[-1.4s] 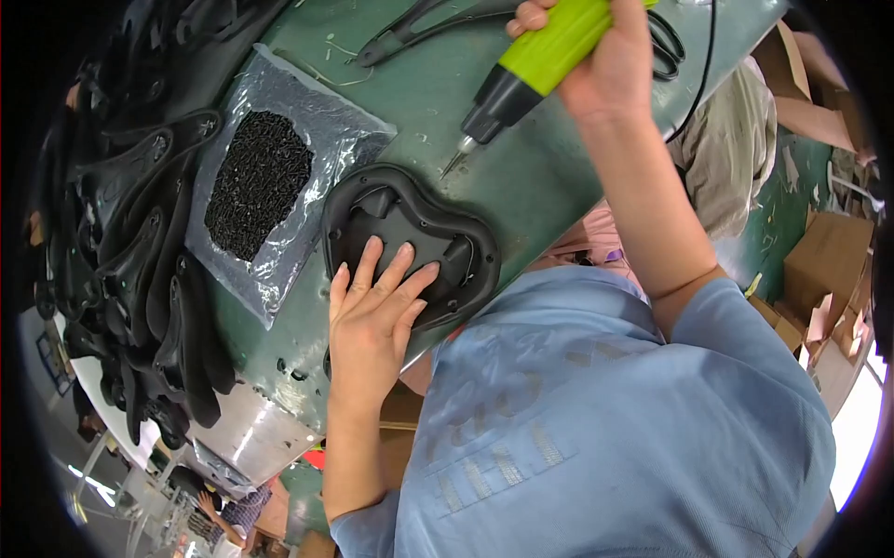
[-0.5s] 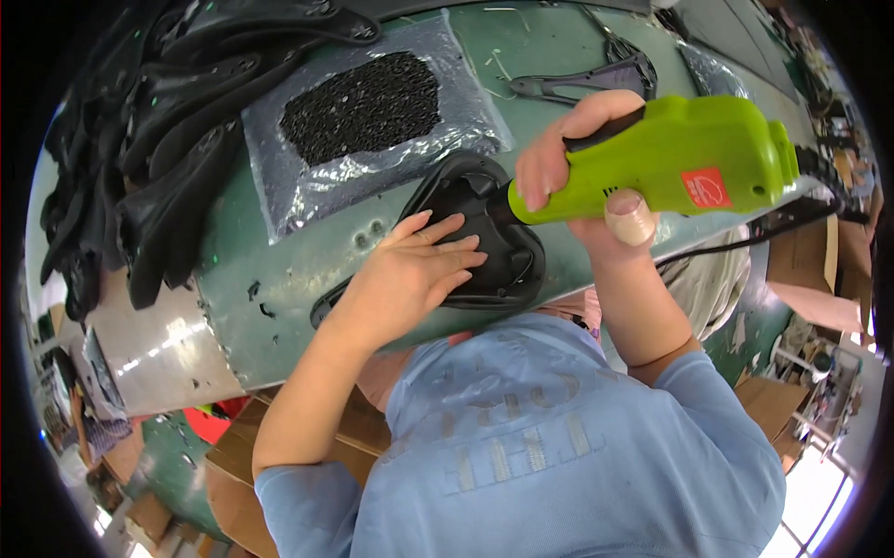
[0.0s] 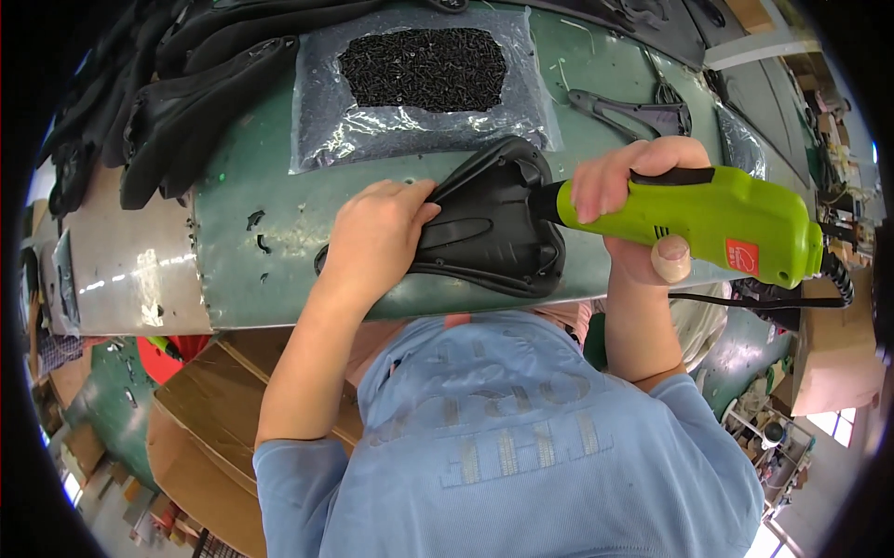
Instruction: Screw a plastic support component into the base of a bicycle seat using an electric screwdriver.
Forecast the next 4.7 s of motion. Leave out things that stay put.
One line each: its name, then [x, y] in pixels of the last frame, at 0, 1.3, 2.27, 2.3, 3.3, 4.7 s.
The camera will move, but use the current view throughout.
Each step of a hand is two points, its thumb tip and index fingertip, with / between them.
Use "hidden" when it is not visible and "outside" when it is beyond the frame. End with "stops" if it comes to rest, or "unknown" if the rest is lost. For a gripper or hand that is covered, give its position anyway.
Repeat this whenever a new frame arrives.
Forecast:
green electric screwdriver: [684, 216] [709, 202] [717, 210] [715, 209] [734, 196] [534, 25]
black bicycle seat: [468, 230] [490, 222] stops
small black screw: hidden hidden [550, 222] [551, 222] hidden [375, 144]
left hand: [430, 208]/[430, 182] [569, 168]/[573, 156] [547, 231]/[549, 203] [548, 232]/[550, 203] [531, 237]/[551, 208] [397, 213]/[357, 209]
right hand: [675, 257]/[644, 151] [699, 236]/[672, 147] [768, 218]/[742, 174] [767, 218]/[742, 175] [801, 231]/[782, 177] outside

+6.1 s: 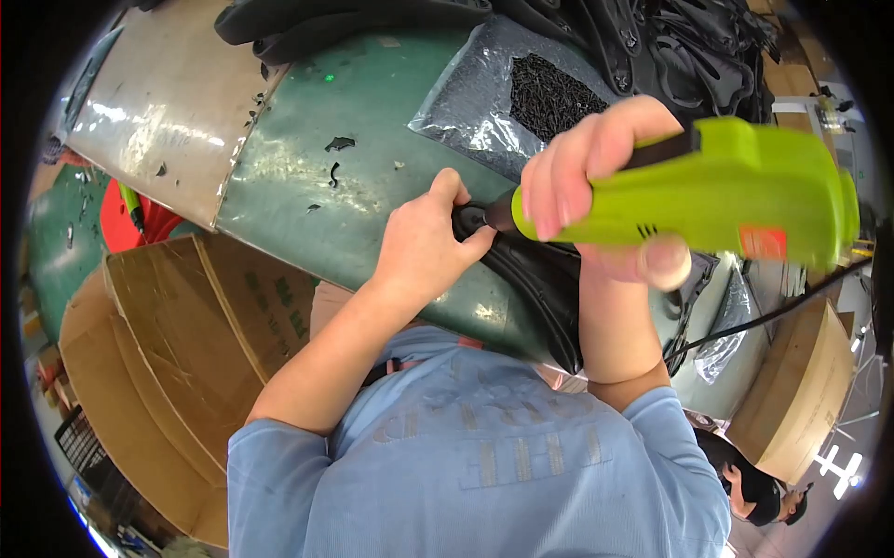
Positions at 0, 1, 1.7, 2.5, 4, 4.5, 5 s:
green electric screwdriver: [677, 193] [770, 265] [762, 335] [736, 364] [703, 372] [695, 365] [707, 413]
left hand: [486, 230]/[457, 205] [474, 237]/[461, 205] [550, 349]/[572, 303] [538, 130]/[539, 121] [598, 286]/[591, 293] [604, 287]/[594, 295] [600, 297]/[596, 295]
right hand: [665, 317]/[591, 150] [802, 342]/[809, 267] [779, 369]/[780, 305] [709, 363]/[714, 302] [722, 402]/[734, 366] [718, 394]/[730, 360] [702, 462]/[734, 410]

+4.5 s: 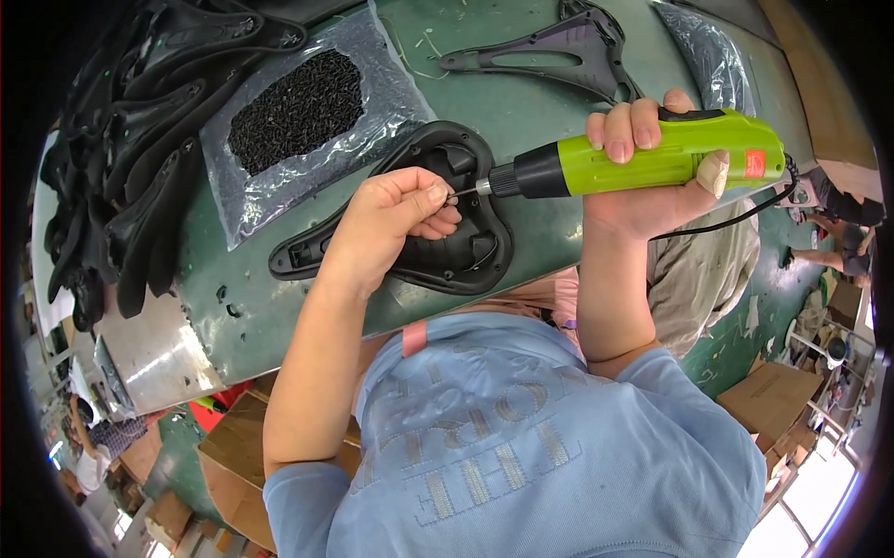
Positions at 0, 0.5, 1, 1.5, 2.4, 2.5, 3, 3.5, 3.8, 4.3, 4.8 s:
green electric screwdriver: [650, 153] [674, 233] [649, 202] [585, 142] [693, 139] [697, 144] [686, 211] [633, 27] [607, 36] [567, 7] outside
small black screw: hidden hidden hidden hidden [432, 197] [438, 206] [435, 178] [430, 133] [398, 135] [389, 132] hidden
left hand: [443, 187]/[451, 199] [456, 195]/[459, 195] [467, 211]/[464, 203] [470, 212]/[471, 210] [429, 176]/[438, 205] [426, 179]/[438, 208] [450, 179]/[449, 172] [436, 140]/[424, 129] [436, 142]/[424, 131] stops
right hand: [729, 161]/[687, 101] [738, 329]/[725, 190] [573, 340]/[510, 121] [512, 269]/[495, 163] [837, 181]/[773, 43] [838, 189]/[780, 50] [782, 374]/[771, 181] [641, 73]/outside [613, 143]/[496, 3] [583, 89]/outside [599, 70]/[491, 17]

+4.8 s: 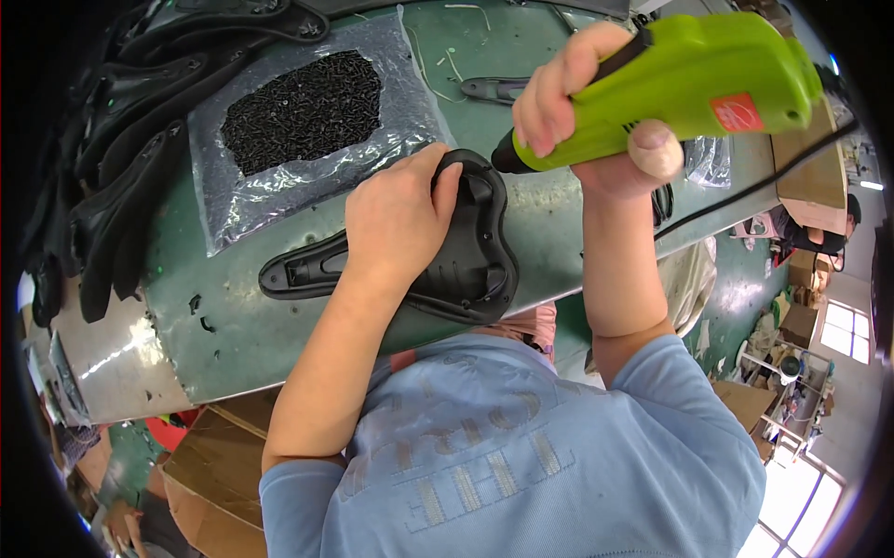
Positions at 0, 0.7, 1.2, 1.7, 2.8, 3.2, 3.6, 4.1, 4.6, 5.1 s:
green electric screwdriver: [664, 91] [660, 123] [620, 136] [686, 187] [702, 384] [721, 276] [714, 331] [677, 372] [645, 390] [647, 377]
black bicycle seat: [412, 248] [392, 260] [392, 260] [392, 260] [392, 260] [400, 247] [412, 250] [402, 251] stops
small black screw: hidden hidden hidden hidden [500, 277] [543, 285] [549, 328] [505, 326] [473, 322] [473, 319]
left hand: [453, 169]/[442, 159] [380, 145]/[363, 143] [323, 100]/[315, 110] [458, 225]/[458, 235] [486, 265]/[488, 263] [448, 326]/[448, 266] [460, 323]/[463, 297] [458, 330]/[464, 298] [461, 332]/[466, 303] [465, 332]/[469, 305]
right hand: [676, 162]/[581, 74] [643, 174]/[588, 92] [583, 164]/[561, 95] [764, 204]/[738, 142] [701, 423]/[728, 368] [759, 323]/[737, 228] [729, 392]/[704, 291] [646, 458]/[629, 344] [621, 477]/[595, 385] [638, 461]/[597, 368]

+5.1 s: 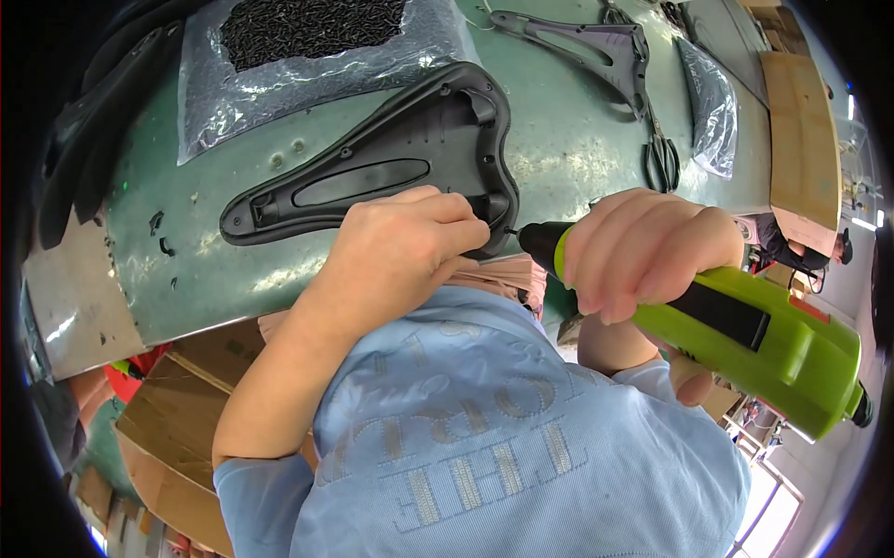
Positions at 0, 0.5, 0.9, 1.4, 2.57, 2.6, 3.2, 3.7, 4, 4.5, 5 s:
green electric screwdriver: [705, 314] [698, 310] [744, 238] [711, 128] [728, 286] [728, 305] [761, 235] [716, 352] [707, 373] [792, 197] [624, 90]
small black screw: hidden hidden hidden hidden [451, 199] [453, 198] [490, 253] hidden hidden hidden hidden
left hand: [465, 269]/[475, 237] [458, 268]/[470, 233] [460, 258]/[469, 223] [337, 39]/[322, 32] [445, 198]/[441, 183] [446, 198]/[445, 183] [443, 254]/[439, 235] [449, 250]/[444, 229] [456, 259]/[451, 239] [438, 191]/[432, 173] [335, 25]/[324, 23]
right hand: [679, 418]/[665, 293] [661, 403]/[634, 288] [794, 351]/[800, 251] [657, 198]/[577, 52] [799, 381]/[830, 279] [782, 409]/[823, 321] [801, 348]/[755, 166] [665, 493]/[676, 330] [662, 497]/[595, 421] [790, 320]/[730, 101] [535, 166]/[504, 16]

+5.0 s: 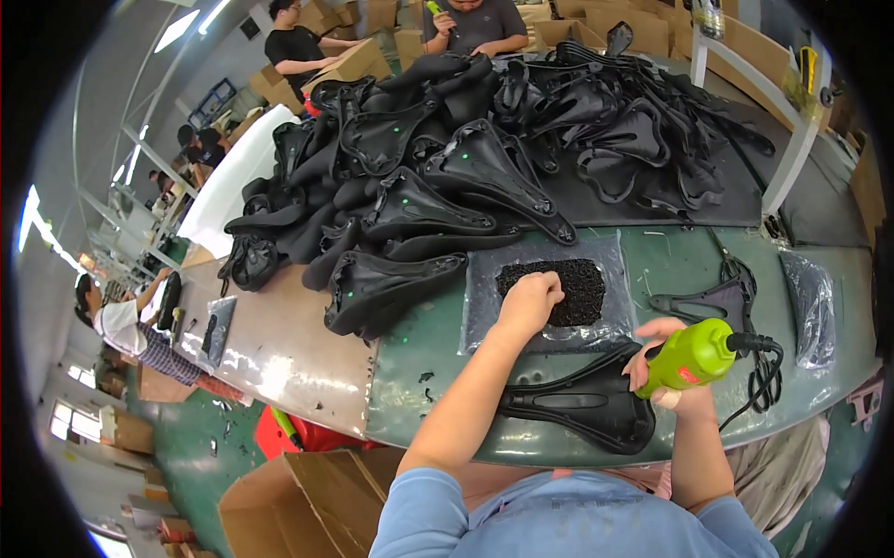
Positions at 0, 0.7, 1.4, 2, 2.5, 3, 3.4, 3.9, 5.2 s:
green electric screwdriver: [687, 357] [730, 363] [740, 370] [745, 360] [711, 317] [697, 338] [694, 348] [693, 352] [731, 340]
small black screw: hidden hidden [611, 398] [621, 353] hidden hidden hidden hidden hidden
left hand: [559, 295]/[553, 292] [602, 336]/[601, 351] [605, 395]/[608, 396] [604, 358]/[595, 322] [604, 360]/[603, 349] [608, 361]/[604, 351] [610, 362]/[607, 355] [608, 361]/[605, 354] [566, 311]/[577, 317]
right hand: [643, 400]/[641, 326] [732, 377]/[714, 338] [806, 387]/[775, 330] [808, 379]/[784, 311] [735, 355]/[686, 293] [718, 402]/[673, 330] [712, 401]/[672, 327] [643, 398]/[635, 354] [749, 358]/[714, 311]

